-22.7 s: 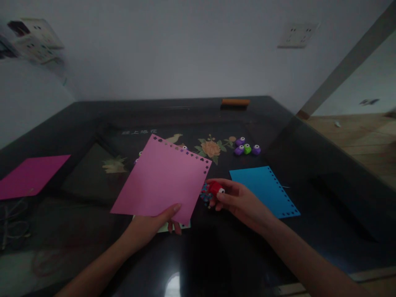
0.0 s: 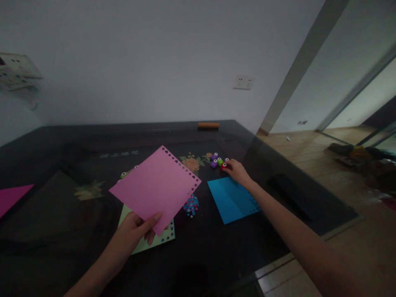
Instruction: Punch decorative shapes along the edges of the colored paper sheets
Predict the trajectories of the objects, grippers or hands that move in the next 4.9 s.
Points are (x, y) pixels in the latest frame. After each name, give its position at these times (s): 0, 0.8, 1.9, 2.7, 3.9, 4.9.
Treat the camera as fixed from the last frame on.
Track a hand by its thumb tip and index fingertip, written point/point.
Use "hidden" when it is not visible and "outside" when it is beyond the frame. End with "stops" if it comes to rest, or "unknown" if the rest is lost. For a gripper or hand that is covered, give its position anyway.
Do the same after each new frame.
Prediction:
light pink paper sheet with punched edge: (157, 187) (167, 185) (195, 239) (188, 232) (186, 266) (186, 268)
left hand: (163, 213)/(154, 235) (173, 209)/(166, 229) (178, 219)/(186, 210) (175, 218)/(188, 210) (192, 234)/(193, 241) (191, 237)/(193, 244)
right hand: (224, 168)/(223, 167) (207, 188)/(206, 189) (207, 194)/(207, 195) (210, 212)/(210, 215) (198, 234)/(199, 238) (198, 239)/(199, 240)

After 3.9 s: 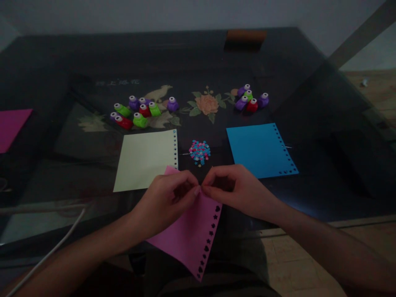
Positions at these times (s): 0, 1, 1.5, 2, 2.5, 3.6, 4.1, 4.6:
light pink paper sheet with punched edge: (184, 221) (184, 223) (182, 224) (181, 216) (176, 222) (184, 192) (198, 136) (198, 138)
left hand: (197, 189)/(197, 195) (195, 191)/(197, 199) (193, 190)/(194, 200) (190, 179)/(190, 186) (194, 152)/(192, 154) (165, 138)/(171, 137) (164, 153)/(162, 148) unknown
right hand: (204, 191)/(204, 196) (203, 195)/(205, 197) (201, 195)/(205, 196) (201, 187)/(200, 190) (202, 191)/(201, 193) (212, 171)/(211, 176) (273, 142)/(268, 144) (256, 166)/(243, 164)

